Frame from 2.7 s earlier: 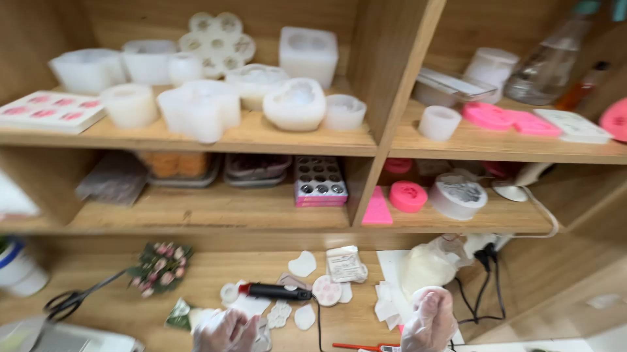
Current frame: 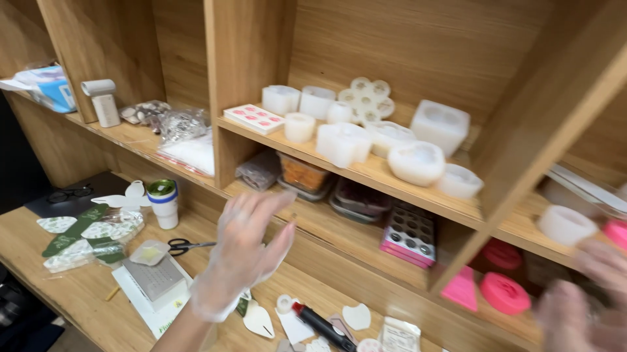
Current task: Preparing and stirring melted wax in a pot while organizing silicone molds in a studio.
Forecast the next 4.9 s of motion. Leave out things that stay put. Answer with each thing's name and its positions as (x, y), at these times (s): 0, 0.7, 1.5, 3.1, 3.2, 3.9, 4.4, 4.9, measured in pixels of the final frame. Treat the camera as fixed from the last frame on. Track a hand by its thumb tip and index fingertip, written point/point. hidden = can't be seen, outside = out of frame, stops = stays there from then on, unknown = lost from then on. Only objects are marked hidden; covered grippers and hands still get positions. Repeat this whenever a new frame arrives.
left hand: (293, 221)/(292, 193) (296, 135)/(303, 107) (333, 180)/(338, 155) (20, 135)/outside outside outside outside outside
right hand: (536, 266)/(558, 248) (345, 172)/(355, 146) (503, 228)/(502, 198) (331, 123)/(329, 102) (272, 79)/(268, 45) outside outside outside

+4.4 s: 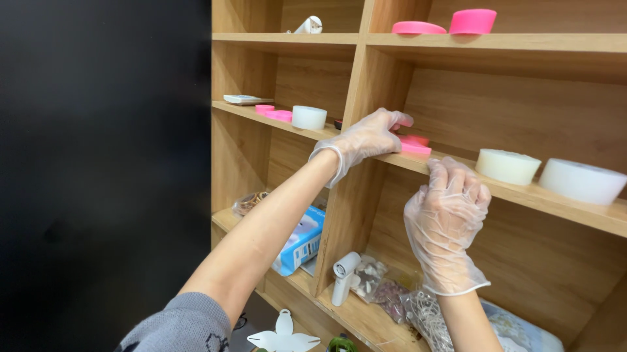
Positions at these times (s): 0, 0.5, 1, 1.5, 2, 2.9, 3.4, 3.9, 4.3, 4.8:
pink three-cavity rectangular mold: (413, 148) (429, 125) outside hidden outside outside outside outside outside outside
left hand: (395, 151)/(407, 126) (415, 142)/(432, 130) outside unknown
right hand: (426, 192)/(430, 163) (466, 200)/(471, 171) outside unknown

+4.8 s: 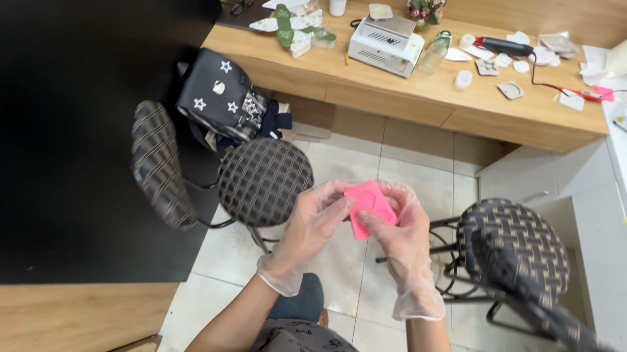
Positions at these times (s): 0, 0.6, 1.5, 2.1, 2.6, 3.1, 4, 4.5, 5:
pink three-cavity rectangular mold: (369, 208) (411, 38) outside outside outside outside outside outside outside
left hand: (356, 200)/(363, 193) (399, 29)/(403, 29) outside outside outside outside outside outside outside
right hand: (356, 215)/(374, 191) (426, 10)/(413, 28) unknown

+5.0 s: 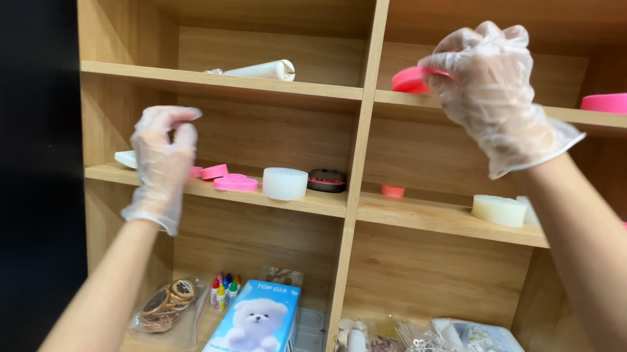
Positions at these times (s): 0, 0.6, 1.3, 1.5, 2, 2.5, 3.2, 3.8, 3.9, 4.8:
round pink multi-flower mold: (419, 80) (363, 199) (398, 229) (364, 126) (382, 84) (399, 135) stops
large round pink rose mold: hidden hidden (565, 109) (565, 109) (553, 96) (545, 88) outside (549, 93) (529, 83) (483, 90)
small pink cup-shaped mold: (605, 103) (605, 103) (605, 103) (605, 103) (605, 103) (605, 103) (605, 103) (377, 82) (380, 82) (416, 115)
left hand: (187, 132)/(198, 120) (324, 186)/(341, 171) (346, 196)/(354, 190) (327, 103)/(332, 83) (347, 68)/(352, 74) (373, 70)/(362, 44) (602, 231)/(594, 174) (384, 85)/(366, 76) (383, 86)/(371, 84) (411, 101)/(414, 74)
right hand: (421, 75)/(422, 67) (378, 216)/(375, 218) (437, 256)/(445, 264) (502, 180)/(499, 176) (567, 92)/(531, 83) (512, 102)/(539, 89) (556, 283)/outside (509, 116)/(543, 96) (499, 103)/(526, 80) (531, 65)/(532, 48)

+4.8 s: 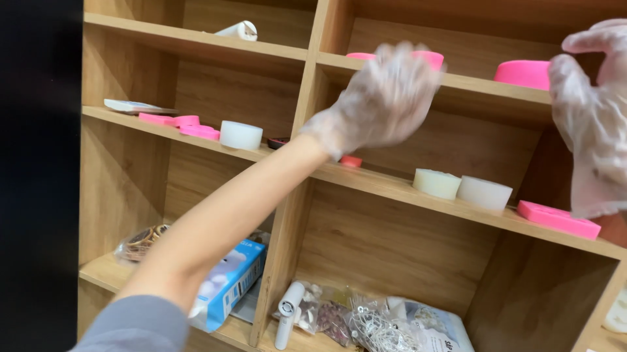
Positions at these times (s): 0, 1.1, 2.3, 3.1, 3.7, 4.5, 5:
tiny round coral mold: (351, 161) (365, 158) (355, 175) (386, 178) (386, 178) hidden hidden
square pink multi-flower mold: (558, 219) (558, 219) (534, 195) (608, 213) outside outside hidden
left hand: (427, 89)/(434, 57) (369, 168)/(370, 141) (365, 164)/(362, 145) outside/(625, 182) outside outside unknown
right hand: (568, 65)/(572, 45) (570, 172)/(556, 155) (562, 226)/(573, 219) outside outside outside unknown

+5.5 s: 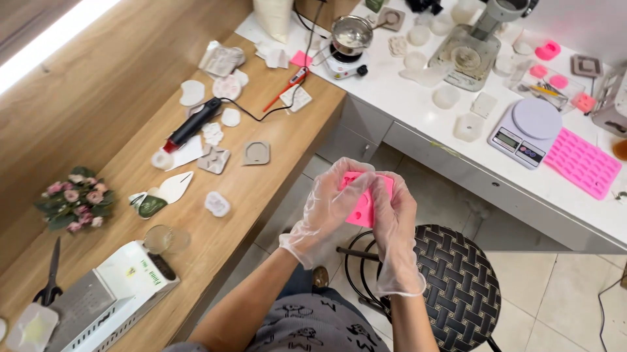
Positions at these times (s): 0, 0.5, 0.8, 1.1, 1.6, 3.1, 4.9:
square pink multi-flower mold: (366, 198) (381, 115) (391, 92) (464, 16) (476, 16) hidden hidden
gold stirring spoon: (377, 25) (377, 25) (377, 25) (377, 25) (377, 25) (353, 23) (347, 28)
left hand: (370, 180)/(375, 177) (374, 98)/(382, 103) (385, 80)/(388, 83) outside/(462, 5) outside/(473, 2) (316, 89)/(311, 70) unknown
right hand: (372, 181)/(367, 180) (467, 139)/(432, 145) (464, 110)/(438, 125) (461, 108)/(440, 124) (487, 75)/(474, 89) (366, 46)/(364, 47) (364, 53)/(360, 51)

